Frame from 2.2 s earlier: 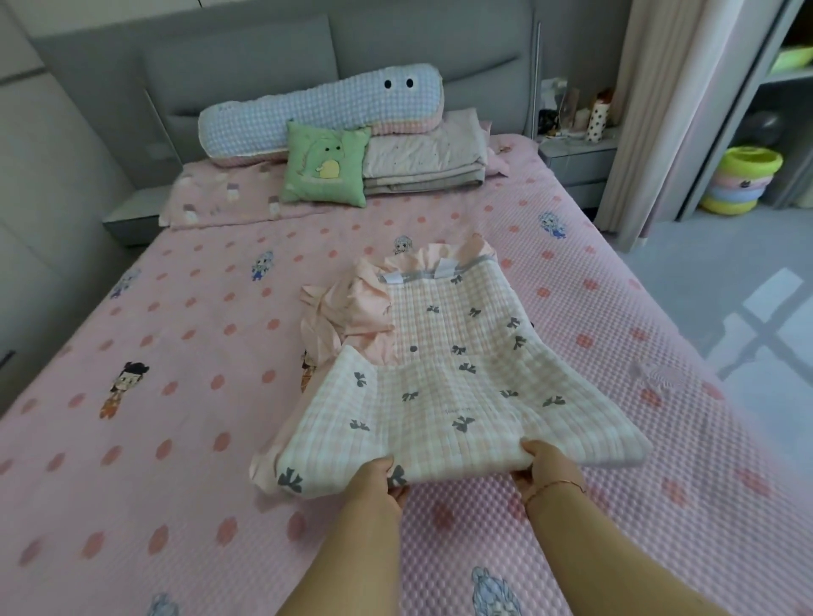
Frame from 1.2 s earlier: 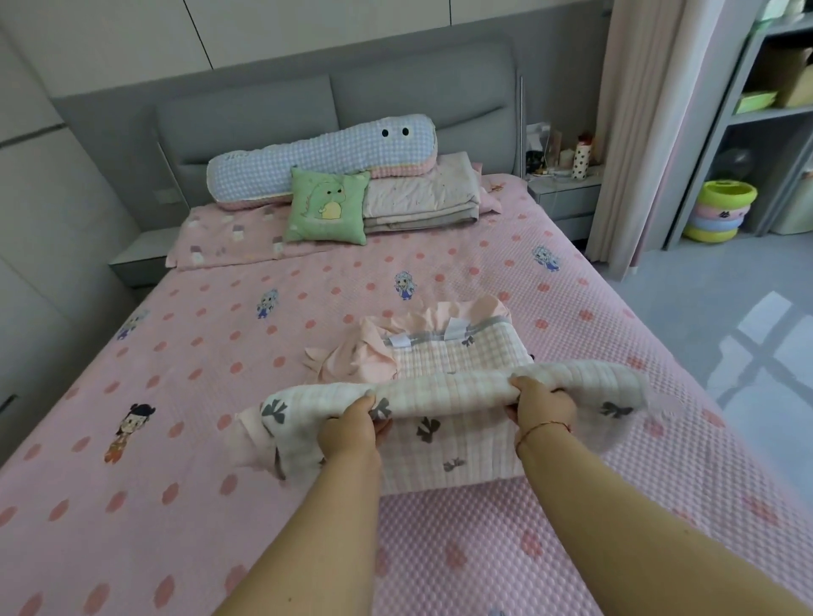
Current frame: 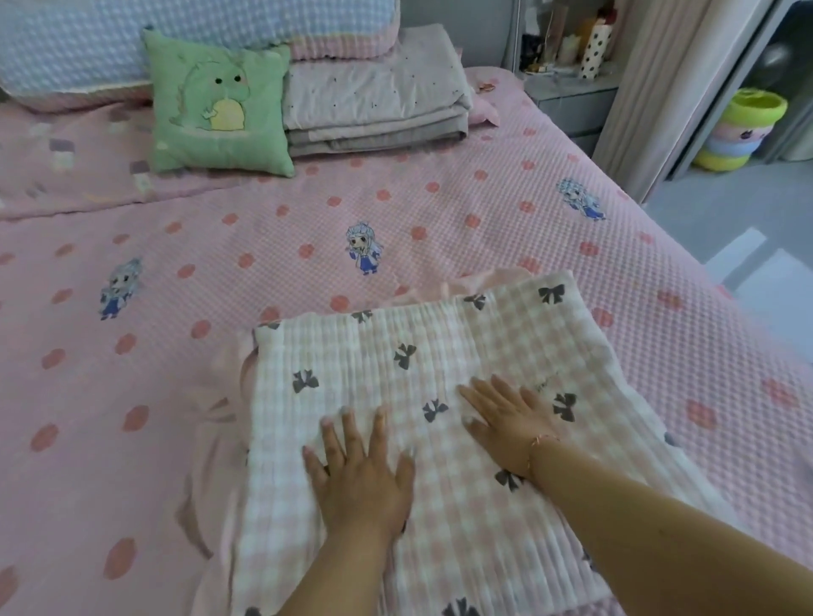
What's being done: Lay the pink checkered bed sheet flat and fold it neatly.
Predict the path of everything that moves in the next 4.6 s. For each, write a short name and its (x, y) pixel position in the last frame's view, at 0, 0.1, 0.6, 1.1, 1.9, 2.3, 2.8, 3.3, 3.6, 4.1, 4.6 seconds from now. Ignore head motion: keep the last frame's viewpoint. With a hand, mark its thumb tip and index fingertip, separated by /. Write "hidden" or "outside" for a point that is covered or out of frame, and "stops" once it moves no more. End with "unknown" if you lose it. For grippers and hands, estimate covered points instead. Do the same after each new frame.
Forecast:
pink checkered bed sheet: (438, 438) (438, 438) (433, 444) (420, 432) (446, 459) (526, 580) outside hidden hidden hidden hidden
left hand: (407, 442)/(372, 402) (407, 443)/(370, 406) (406, 446)/(364, 407) (352, 425)/(297, 391) (378, 444)/(361, 454) (413, 561)/(390, 546) outside unknown
right hand: (465, 414)/(459, 380) (463, 413)/(456, 380) (546, 375)/(595, 377) (537, 382)/(582, 369) (524, 430)/(541, 432) (656, 534)/(676, 533) outside unknown

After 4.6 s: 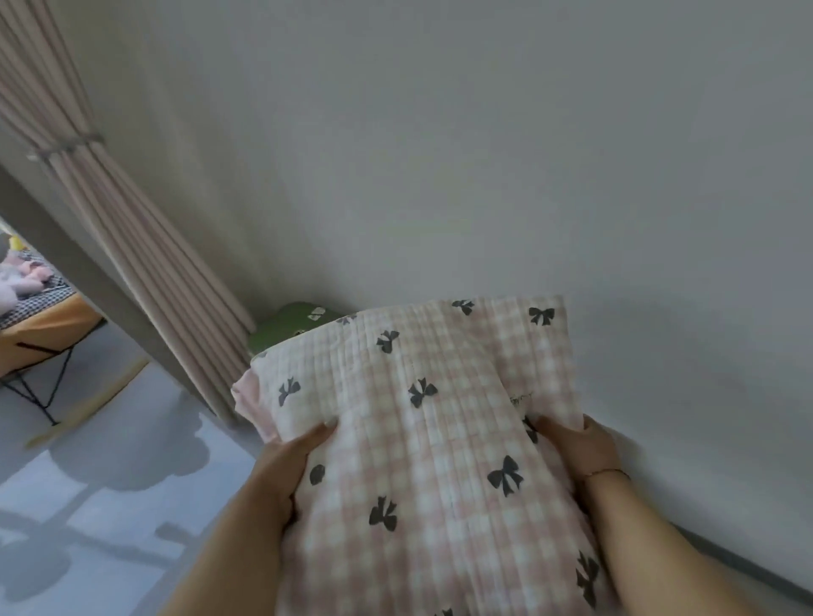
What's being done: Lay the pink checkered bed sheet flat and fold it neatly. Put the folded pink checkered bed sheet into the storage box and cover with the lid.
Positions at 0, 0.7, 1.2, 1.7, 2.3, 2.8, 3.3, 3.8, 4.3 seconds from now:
pink checkered bed sheet: (426, 457) (460, 416) (463, 460) (466, 495) (465, 498) (466, 504) stops
left hand: (344, 420)/(329, 424) (420, 360)/(410, 358) (431, 417)/(422, 404) (433, 454)/(412, 437) (453, 439)/(446, 416) (450, 461)/(448, 435) (450, 461)/(448, 439) (451, 466)/(449, 441) (442, 486)/(445, 458)
right hand: (527, 413)/(540, 414) (559, 440)/(577, 447) (538, 480)/(556, 481) (538, 518)/(553, 532) (517, 477)/(544, 463) (514, 494)/(534, 480) (512, 501)/(532, 487) (504, 501)/(527, 490) (479, 504)/(499, 489)

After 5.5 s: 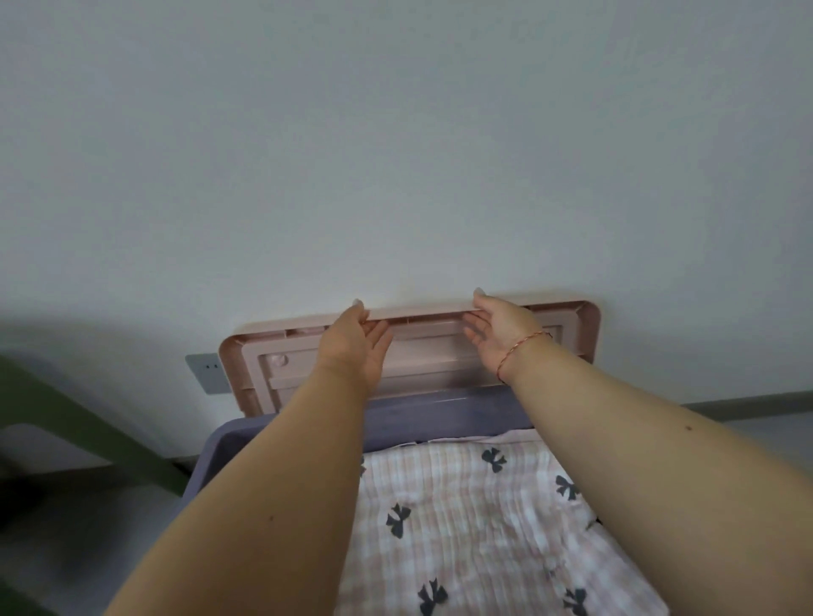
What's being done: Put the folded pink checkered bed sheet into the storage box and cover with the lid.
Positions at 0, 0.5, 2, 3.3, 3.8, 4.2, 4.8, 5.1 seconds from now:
pink storage box lid: (417, 358) (412, 338) (429, 476) (439, 578) (439, 552) (439, 527) (447, 516) (450, 516)
left hand: (366, 304)/(376, 315) (371, 265)/(347, 277) outside outside/(311, 603) outside/(319, 552) (366, 553)/(312, 530) (262, 512)/(182, 489) (252, 501)/(174, 491)
right hand: (469, 293)/(468, 295) (513, 238)/(504, 249) (676, 592)/outside outside/(533, 550) (516, 583)/(512, 506) (533, 509)/(540, 497) (636, 441)/(665, 438) (631, 439)/(665, 446)

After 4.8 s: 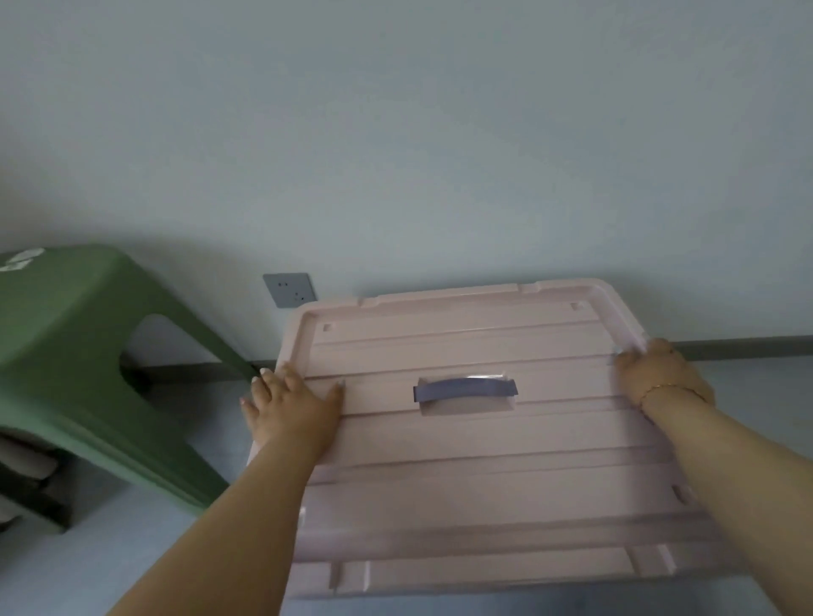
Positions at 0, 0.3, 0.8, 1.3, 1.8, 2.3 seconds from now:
left hand: (335, 378)/(278, 362) (327, 372)/(270, 365) (294, 370)/(267, 382) (301, 368)/(265, 398) (282, 374)/(249, 387) (280, 370)/(260, 383)
right hand: (625, 348)/(651, 350) (622, 349)/(652, 358) (617, 345)/(647, 363) (627, 347)/(657, 353) (641, 343)/(675, 351) (648, 347)/(671, 346)

